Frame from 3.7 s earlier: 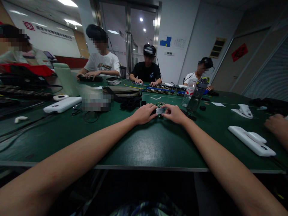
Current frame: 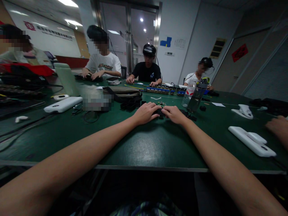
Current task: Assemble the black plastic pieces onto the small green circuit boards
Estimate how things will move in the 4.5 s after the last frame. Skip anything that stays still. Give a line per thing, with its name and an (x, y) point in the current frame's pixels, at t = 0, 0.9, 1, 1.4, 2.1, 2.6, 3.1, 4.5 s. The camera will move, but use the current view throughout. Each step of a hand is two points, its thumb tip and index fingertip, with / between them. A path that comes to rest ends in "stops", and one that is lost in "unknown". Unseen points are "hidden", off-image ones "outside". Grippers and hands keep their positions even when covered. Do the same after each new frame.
right hand: (161, 111)/(164, 115) (162, 114)/(160, 109) (162, 113)/(160, 109) (163, 113)/(161, 108) stops

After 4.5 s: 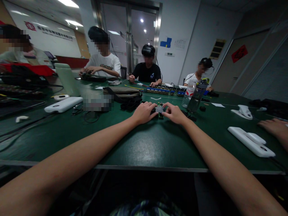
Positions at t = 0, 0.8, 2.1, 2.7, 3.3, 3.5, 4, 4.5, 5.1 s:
glossy black plastic piece: (160, 109) (160, 111) (161, 110) (161, 111) (161, 111) (161, 111) (163, 110) (166, 108) (162, 112)
left hand: (158, 113)/(157, 107) (158, 115)/(157, 109) (158, 114)/(157, 109) (158, 114)/(157, 109) (158, 115)/(157, 109) (158, 115)/(158, 109) (155, 118)/(153, 111) stops

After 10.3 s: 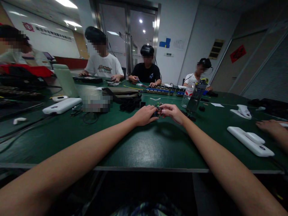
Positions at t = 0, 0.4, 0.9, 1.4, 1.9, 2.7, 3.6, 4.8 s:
right hand: (161, 112)/(158, 109) (162, 110)/(160, 107) (161, 112)/(160, 109) (161, 115)/(160, 111) (162, 115)/(161, 111) (162, 116)/(160, 112) (163, 117)/(160, 112) (161, 114)/(168, 117)

